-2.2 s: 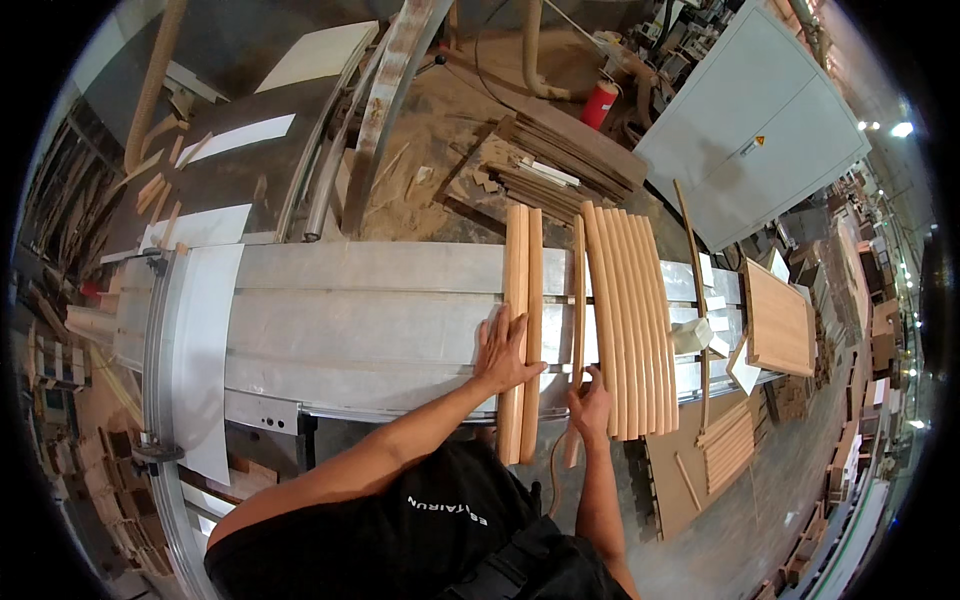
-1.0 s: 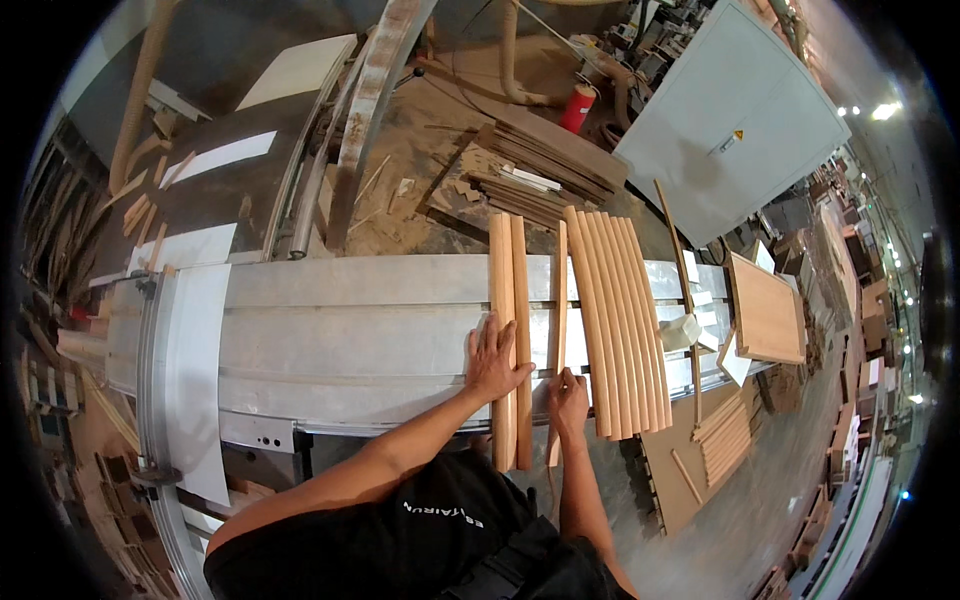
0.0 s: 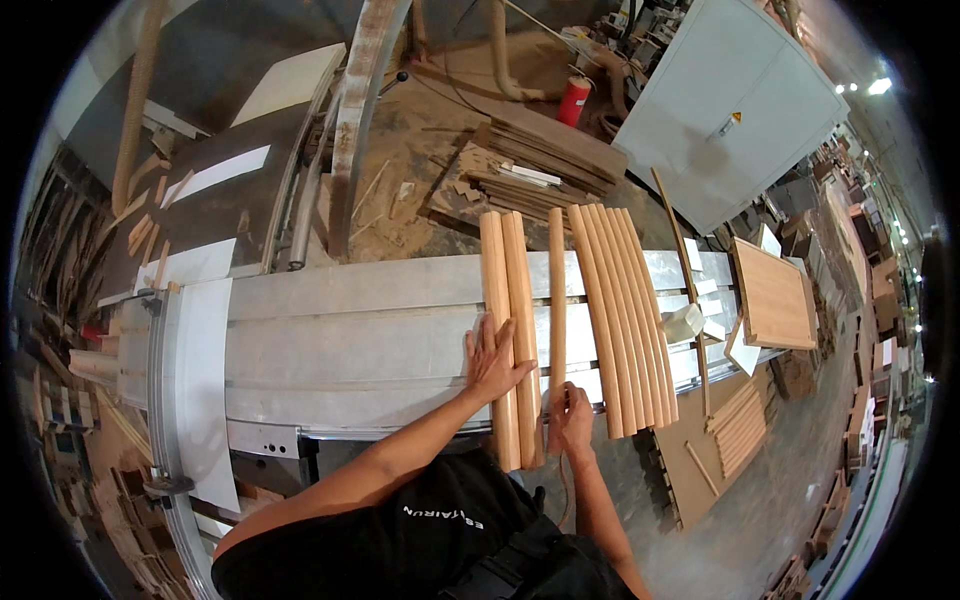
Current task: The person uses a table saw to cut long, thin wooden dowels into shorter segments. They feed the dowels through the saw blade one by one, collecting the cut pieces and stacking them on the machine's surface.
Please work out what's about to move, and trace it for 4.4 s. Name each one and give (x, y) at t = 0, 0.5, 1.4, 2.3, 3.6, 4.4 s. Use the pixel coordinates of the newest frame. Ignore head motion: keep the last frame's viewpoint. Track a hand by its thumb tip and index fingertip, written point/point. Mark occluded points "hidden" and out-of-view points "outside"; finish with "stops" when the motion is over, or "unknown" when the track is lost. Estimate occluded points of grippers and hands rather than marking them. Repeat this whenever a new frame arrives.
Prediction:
short wooden dowel: (597, 319) (585, 315) (564, 312) (554, 330) stops
short wooden dowel: (610, 319) (610, 319) (610, 319) (586, 306) (568, 328) (568, 328)
short wooden dowel: (621, 318) (621, 318) (621, 318) (621, 318) (608, 311) (579, 322)
left hand: (534, 363)/(509, 319) (536, 361)/(512, 320) (537, 360)/(511, 318) (532, 352)/(506, 313) (524, 346)/(499, 310) (523, 343)/(499, 307)
right hand: (562, 400)/(567, 384) (588, 380)/(599, 371) (571, 382)/(580, 376) (587, 374)/(593, 362) (605, 378)/(615, 366) (579, 387)/(583, 375)

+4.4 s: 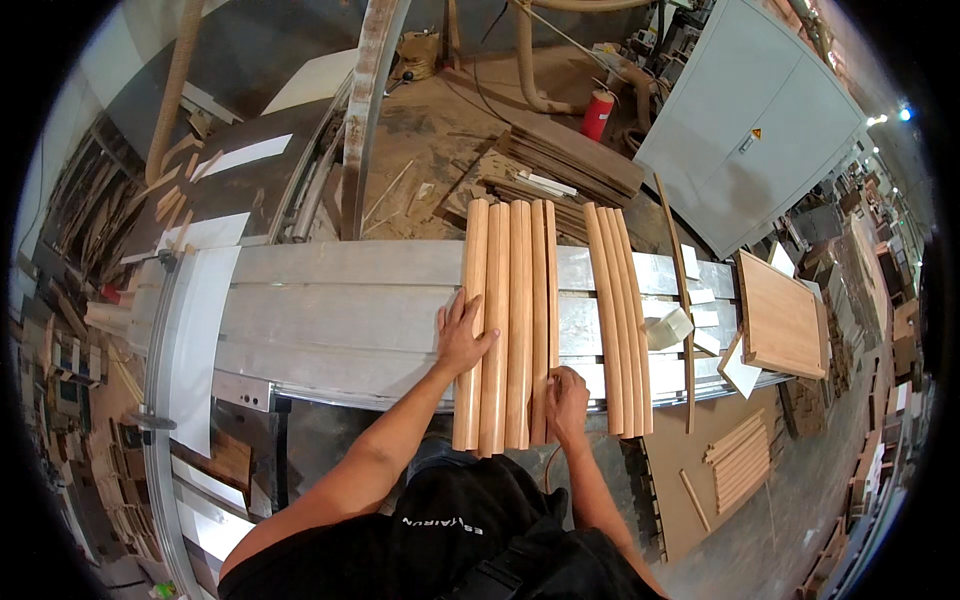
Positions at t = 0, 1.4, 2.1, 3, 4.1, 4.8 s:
short wooden dowel: (619, 319) (618, 314) (586, 310) (574, 322) stops
short wooden dowel: (630, 319) (630, 319) (630, 319) (627, 311) (586, 323) (586, 323)
short wooden dowel: (639, 319) (639, 319) (639, 319) (639, 319) (630, 314) (610, 310)
right hand: (549, 384)/(555, 373) (615, 372)/(628, 363) (586, 374)/(600, 367) (624, 365)/(639, 360) (616, 384)/(629, 375) (612, 380)/(624, 380)

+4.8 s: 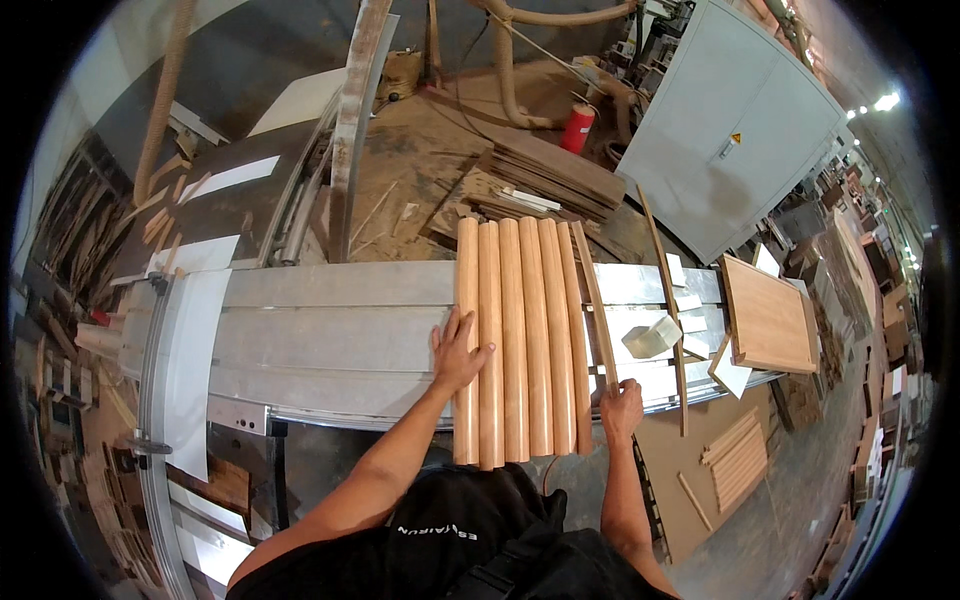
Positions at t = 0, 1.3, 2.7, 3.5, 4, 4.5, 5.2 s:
short wooden dowel: (600, 321) (632, 333) hidden hidden hidden hidden hidden
left hand: (491, 346)/(467, 313) (543, 350)/(515, 313) (361, 567)/(373, 568) outside outside outside outside
right hand: (606, 390)/(617, 389) (637, 390)/(648, 381) (278, 483)/(278, 476) outside outside outside outside

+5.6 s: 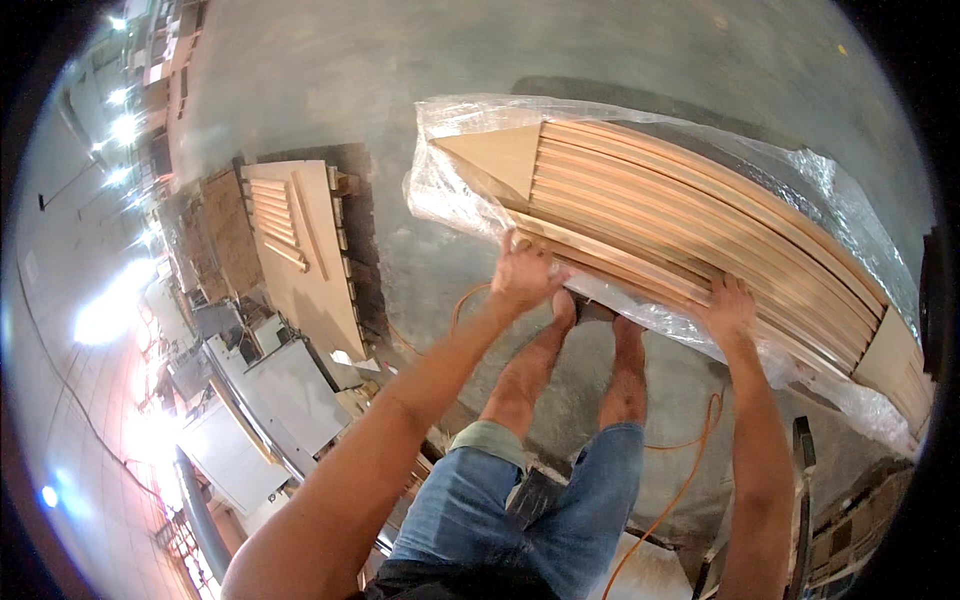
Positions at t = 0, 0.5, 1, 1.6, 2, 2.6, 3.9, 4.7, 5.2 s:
long wooden dowel: (638, 279) (743, 324) (738, 359) (798, 434) (741, 485) outside outside outside outside
left hand: (575, 272)/(547, 255) (459, 216)/(429, 189) (429, 195)/(410, 164) (381, 197)/(378, 187) (405, 514)/(379, 489) (229, 358)/(222, 357) outside outside outside
right hand: (690, 304)/(715, 283) (699, 314)/(724, 302) (696, 360)/(733, 359) (697, 428)/(744, 415) (519, 434)/(543, 415) (561, 584)/(583, 580) outside outside outside

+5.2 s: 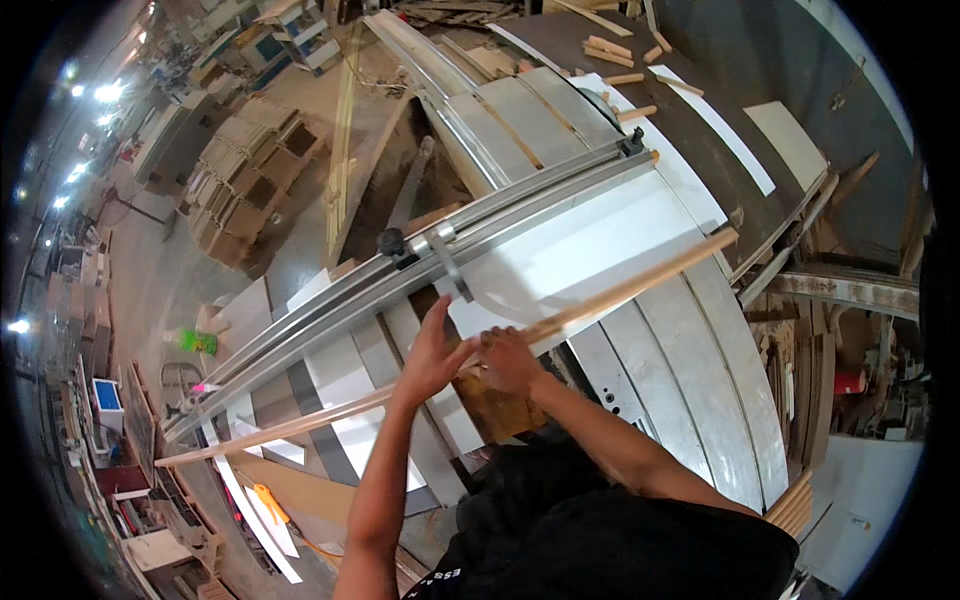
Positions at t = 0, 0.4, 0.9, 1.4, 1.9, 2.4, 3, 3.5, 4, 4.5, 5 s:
long wooden dowel: (413, 387) (442, 348) (443, 298) (448, 293) (445, 292) (446, 294) (446, 286) (452, 281) stops
metal flip stop: (449, 265) (433, 233) (416, 202) (423, 194) stops
sliding saw table with fence: (570, 255) (570, 255) (570, 255) (570, 255) (570, 255) (570, 255) (570, 255) (589, 258) stops
left hand: (470, 342)/(440, 305) (436, 213)/(402, 206) (483, 229)/(449, 193) (513, 269)/(487, 222) (507, 263)/(488, 221) (517, 267)/(487, 223) (509, 260)/(486, 223) (512, 256)/(484, 225) (507, 256)/(478, 222) stops
right hand: (480, 369)/(483, 349) (573, 309)/(577, 276) (555, 252)/(573, 220) (560, 244)/(575, 215) (565, 241)/(577, 215) (574, 239)/(579, 215) (619, 193)/(628, 195) (624, 187)/(630, 195) (618, 187)/(623, 197) stops

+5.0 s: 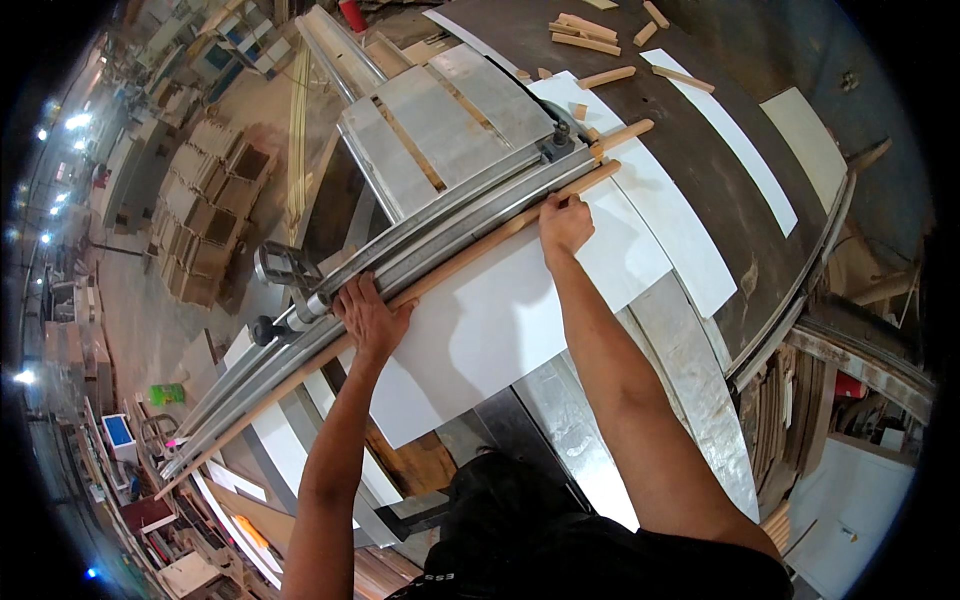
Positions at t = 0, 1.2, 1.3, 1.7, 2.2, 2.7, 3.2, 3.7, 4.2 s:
long wooden dowel: (351, 339) (349, 336) (349, 336) (349, 338) (348, 332) (356, 329) (366, 330) (301, 434) (240, 481)
sliding saw table with fence: (499, 310) (497, 306) (497, 306) (497, 307) (492, 310) (491, 311) (470, 310) stops
left hand: (409, 303)/(368, 273) (408, 301)/(369, 272) (408, 301)/(369, 272) (407, 300)/(368, 271) (410, 296)/(371, 271) (415, 294)/(377, 271) (424, 301)/(381, 264) (312, 425)/(308, 447) (219, 465)/(235, 468)
right hand: (555, 198)/(562, 205) (551, 196)/(559, 204) (552, 195)/(560, 204) (550, 195)/(558, 204) (549, 190)/(558, 198) (555, 190)/(565, 200) (605, 169)/(623, 170) (667, 261)/(669, 266) (760, 247)/(754, 228)

